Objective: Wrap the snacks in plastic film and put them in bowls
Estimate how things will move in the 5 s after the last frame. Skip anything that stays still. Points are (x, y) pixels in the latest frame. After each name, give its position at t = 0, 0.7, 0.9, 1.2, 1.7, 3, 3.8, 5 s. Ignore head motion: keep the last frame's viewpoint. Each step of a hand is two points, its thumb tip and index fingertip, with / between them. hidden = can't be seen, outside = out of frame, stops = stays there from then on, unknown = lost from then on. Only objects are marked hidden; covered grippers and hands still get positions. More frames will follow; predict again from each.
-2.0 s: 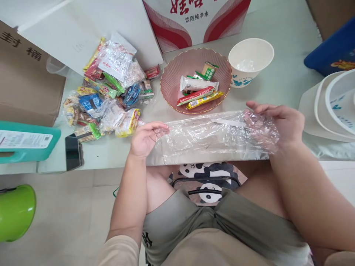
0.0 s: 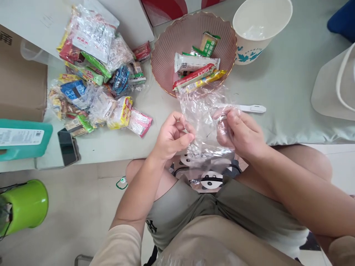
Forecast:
clear plastic film: (205, 129) (211, 130) (211, 130) (211, 126) (202, 128) (213, 154) (201, 132) (195, 135)
left hand: (196, 135)/(183, 130) (188, 126)/(188, 126) (200, 140)/(198, 126) (203, 134)/(198, 129) (206, 138)/(203, 135) (176, 127)/(186, 134) (192, 138)/(193, 129) (178, 124)/(182, 128)
right hand: (228, 109)/(211, 121) (224, 106)/(218, 116) (222, 106)/(217, 118) (221, 107)/(217, 118) (209, 118)/(211, 121) (217, 124)/(215, 120) (217, 120)/(220, 104) (213, 127)/(209, 138)

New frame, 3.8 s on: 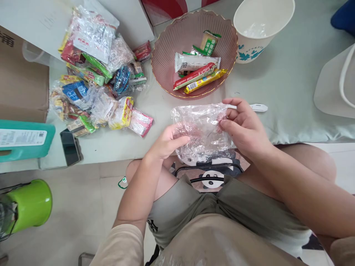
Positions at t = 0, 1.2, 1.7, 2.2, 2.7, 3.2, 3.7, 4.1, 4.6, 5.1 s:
clear plastic film: (202, 132) (196, 134) (204, 144) (202, 133) (201, 139) (220, 71) (262, 23) (271, 18) (289, 9) hidden
left hand: (192, 138)/(193, 129) (179, 124)/(183, 127) (196, 139)/(194, 112) (199, 133)/(197, 127) (186, 127)/(191, 135) (210, 83)/(203, 66) (250, 11)/(252, 20) (251, 32)/(247, 37) (179, 35)/(180, 36) (152, 126)/(142, 114)
right hand: (217, 119)/(220, 103) (213, 127)/(209, 137) (203, 146)/(205, 146) (206, 132)/(203, 131) (209, 127)/(205, 136) (236, 99)/(243, 78) (250, 90)/(254, 70) (253, 94)/(254, 79) (234, 105)/(231, 98) (199, 130)/(197, 125)

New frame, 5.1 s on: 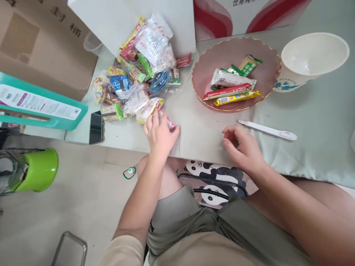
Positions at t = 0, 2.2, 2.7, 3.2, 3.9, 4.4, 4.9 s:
pink and white snack packet: (169, 123) (223, 147) (221, 140) (214, 132) (218, 128) (193, 117) (211, 136)
clear plastic film: hidden (219, 136) (221, 151) (216, 137) (218, 131) (194, 119) (211, 135)
white utility knife: (268, 130) (246, 144) (246, 140) (250, 138) (235, 156) (231, 147) (261, 128)
left hand: (176, 127)/(170, 113) (218, 142)/(218, 127) (215, 149)/(229, 143) (214, 136)/(214, 126) (216, 134)/(210, 122) (192, 121)/(177, 112) (204, 132)/(197, 132)
right hand: (223, 141)/(222, 136) (223, 147)/(229, 145) (232, 145)/(228, 143) (244, 135)/(232, 135) (222, 141)/(222, 156) (228, 147)/(227, 153) (247, 133)/(248, 123)

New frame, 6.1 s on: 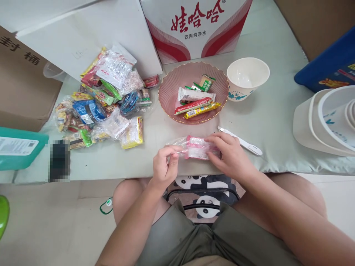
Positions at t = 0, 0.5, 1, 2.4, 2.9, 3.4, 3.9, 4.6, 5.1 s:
pink and white snack packet: (200, 149) (197, 155) (191, 155) (198, 155) (193, 150) (206, 152) (199, 97) (203, 95) (203, 95)
clear plastic film: (189, 148) (185, 154) (182, 156) (197, 167) (199, 160) (194, 159) (202, 157) (185, 153) (193, 161)
left hand: (176, 155)/(178, 154) (159, 155)/(159, 158) (156, 153)/(155, 157) (179, 152)/(183, 153) (173, 155)/(179, 155) (193, 168)/(181, 139) (192, 169)/(186, 145) (156, 145)/(157, 130) (173, 147)/(174, 140)
right hand: (209, 149)/(204, 143) (214, 147)/(205, 150) (197, 164)/(192, 156) (208, 164)/(212, 167) (203, 162)/(190, 157) (211, 163)/(198, 145) (209, 117)/(206, 97) (216, 135)/(214, 135) (216, 137)/(211, 138)

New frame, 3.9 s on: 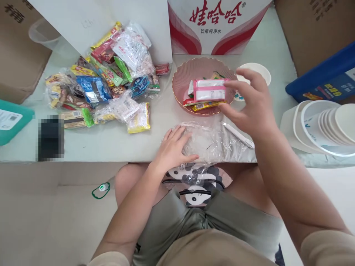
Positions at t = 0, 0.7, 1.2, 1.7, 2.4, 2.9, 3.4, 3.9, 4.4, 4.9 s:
clear plastic film: (205, 146) (192, 141) (199, 148) (208, 142) (211, 136) (204, 129) (204, 129) (212, 139) (206, 133) (205, 137)
left hand: (196, 156)/(191, 134) (163, 131)/(165, 117) (182, 134)/(182, 128) (176, 125)/(174, 129) (182, 140)/(181, 130) (172, 119)/(170, 120) (170, 120)/(168, 121) (159, 123)/(162, 126) (158, 113)/(166, 117) (173, 136)/(171, 111)
right hand: (221, 109)/(222, 91) (223, 126)/(221, 126) (223, 128)/(218, 129) (246, 115)/(243, 115) (261, 111)/(260, 114) (239, 143)/(230, 120) (232, 124)/(229, 118) (259, 118)/(259, 121) (234, 130)/(233, 118) unknown

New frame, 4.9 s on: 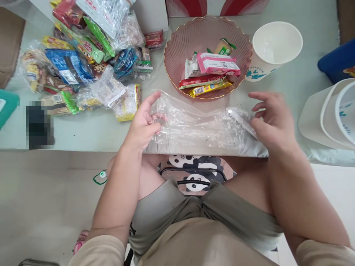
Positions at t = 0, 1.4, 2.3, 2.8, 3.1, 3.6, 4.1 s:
clear plastic film: (202, 127) (200, 150) (204, 130) (208, 133) (201, 130) (198, 136) (199, 136)
left hand: (165, 126)/(161, 95) (189, 127)/(191, 130) (197, 138)/(197, 130) (185, 128)/(184, 126) (185, 126)/(182, 127) (184, 132)/(190, 127) (197, 139)/(200, 127)

